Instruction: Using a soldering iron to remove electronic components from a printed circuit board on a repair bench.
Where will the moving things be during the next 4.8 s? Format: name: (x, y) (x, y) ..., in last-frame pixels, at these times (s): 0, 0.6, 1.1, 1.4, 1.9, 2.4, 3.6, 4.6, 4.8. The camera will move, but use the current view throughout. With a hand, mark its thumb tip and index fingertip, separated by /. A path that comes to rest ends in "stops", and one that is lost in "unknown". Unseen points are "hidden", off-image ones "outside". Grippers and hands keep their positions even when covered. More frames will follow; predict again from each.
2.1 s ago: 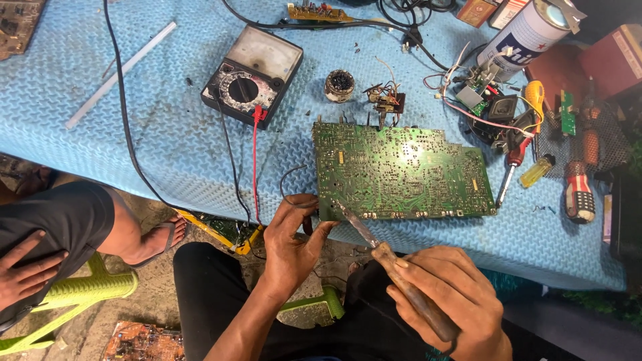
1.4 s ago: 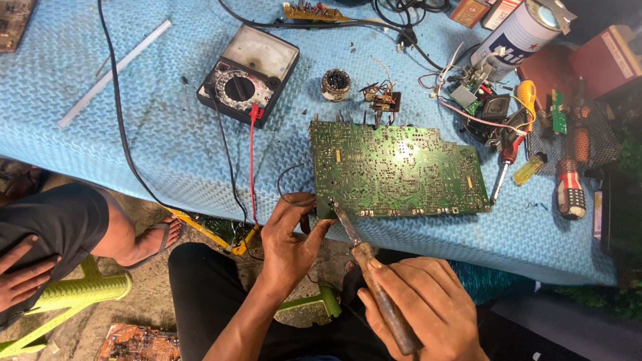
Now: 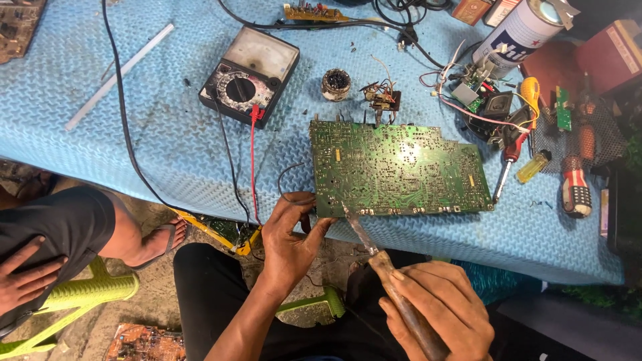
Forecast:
wooden-handled soldering iron: (391, 281) (380, 277) (381, 275) (380, 272) (382, 274) (408, 272) (395, 264) stops
right hand: (381, 301)/(392, 279) (375, 300)/(383, 277) (377, 299)/(383, 280) (376, 297)/(384, 279) (375, 299)/(384, 276) (400, 305)/(414, 271) (394, 288)/(394, 266) stops

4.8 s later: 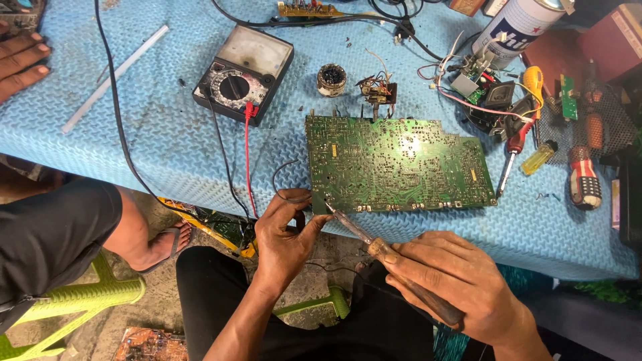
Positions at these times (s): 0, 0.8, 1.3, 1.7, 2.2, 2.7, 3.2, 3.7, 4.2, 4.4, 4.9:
wooden-handled soldering iron: (392, 262) (399, 263) (393, 262) (390, 262) (387, 266) (382, 263) (377, 264) (398, 245) (401, 223) (402, 221) (405, 219)
right hand: (393, 285)/(393, 263) (397, 287)/(407, 258) (390, 287)/(397, 260) (384, 286)/(390, 258) (383, 289)/(390, 264) (375, 285)/(386, 259) (368, 282)/(379, 260) (396, 270)/(405, 238) (408, 250)/(408, 223) stops

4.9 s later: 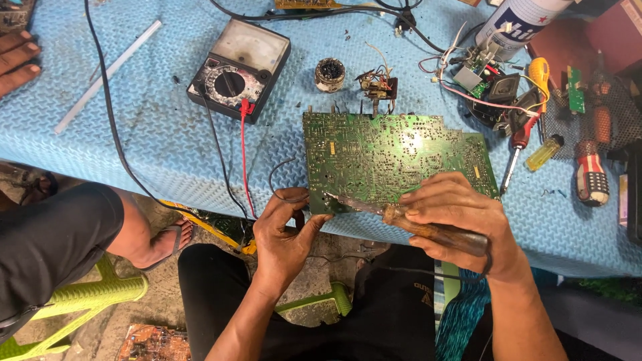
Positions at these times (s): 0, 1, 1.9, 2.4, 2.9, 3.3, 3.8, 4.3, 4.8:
wooden-handled soldering iron: (405, 220) (402, 215) (405, 206) stops
left hand: (321, 210)/(310, 194) (322, 211)/(309, 197) (323, 211)/(309, 197) (333, 218)/(309, 193) (326, 212)/(308, 195) (325, 213)/(310, 198) (319, 217)/(310, 195) stops
right hand: (411, 249)/(411, 224) (413, 240)/(409, 214) (417, 233)/(409, 207) (415, 236)/(409, 208) (416, 235)/(409, 205) stops

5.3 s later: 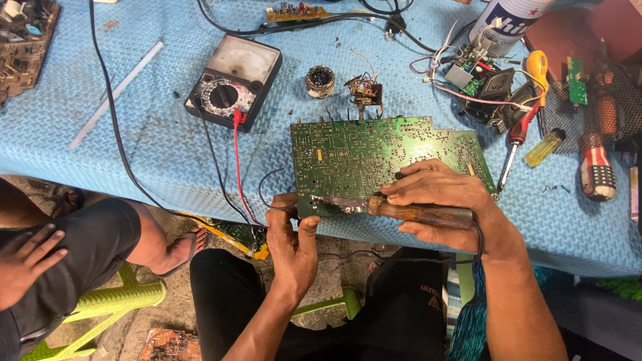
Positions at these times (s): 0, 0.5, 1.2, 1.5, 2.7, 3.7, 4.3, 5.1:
wooden-handled soldering iron: (391, 208) (389, 209) (404, 194) (405, 223) (383, 276) (374, 291) stops
left hand: (309, 217)/(293, 191) (310, 216)/(294, 194) (310, 215)/(305, 204) (311, 217)/(307, 204) (328, 227)/(305, 213) (324, 228)/(306, 210) (327, 229)/(304, 213) (331, 230)/(304, 197)
right hand: (402, 227)/(394, 203) (401, 231)/(394, 205) (412, 223)/(415, 191) (410, 254)/(413, 226) (381, 300)/(386, 272) (361, 309)/(372, 285) (357, 308)/(371, 284) (362, 305)/(373, 280)

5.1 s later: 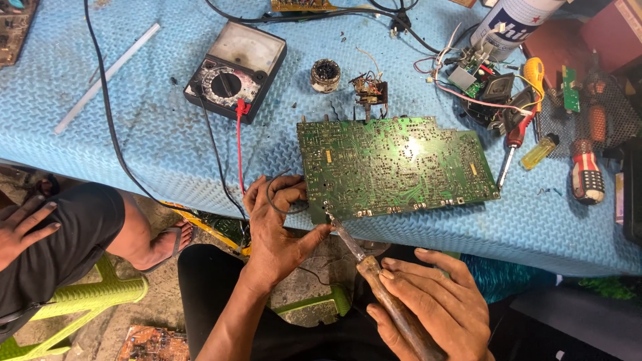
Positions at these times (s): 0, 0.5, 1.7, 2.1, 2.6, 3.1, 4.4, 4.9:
wooden-handled soldering iron: (383, 286) (383, 286) (384, 285) (384, 285) (382, 288) (382, 287) (404, 226) (405, 222)
left hand: (334, 227)/(308, 193) (333, 225)/(307, 196) (334, 226)/(304, 198) (331, 226)/(301, 198) (333, 229)/(304, 197) (331, 227)/(305, 197) (330, 219)/(310, 211) (329, 220)/(310, 212)
right hand: (372, 303)/(384, 278) (371, 303)/(384, 277) (371, 304)/(385, 277) (371, 304)/(384, 277) (370, 305)/(383, 279) (371, 306)/(383, 279) (410, 253)/(408, 218) (417, 245)/(408, 218)

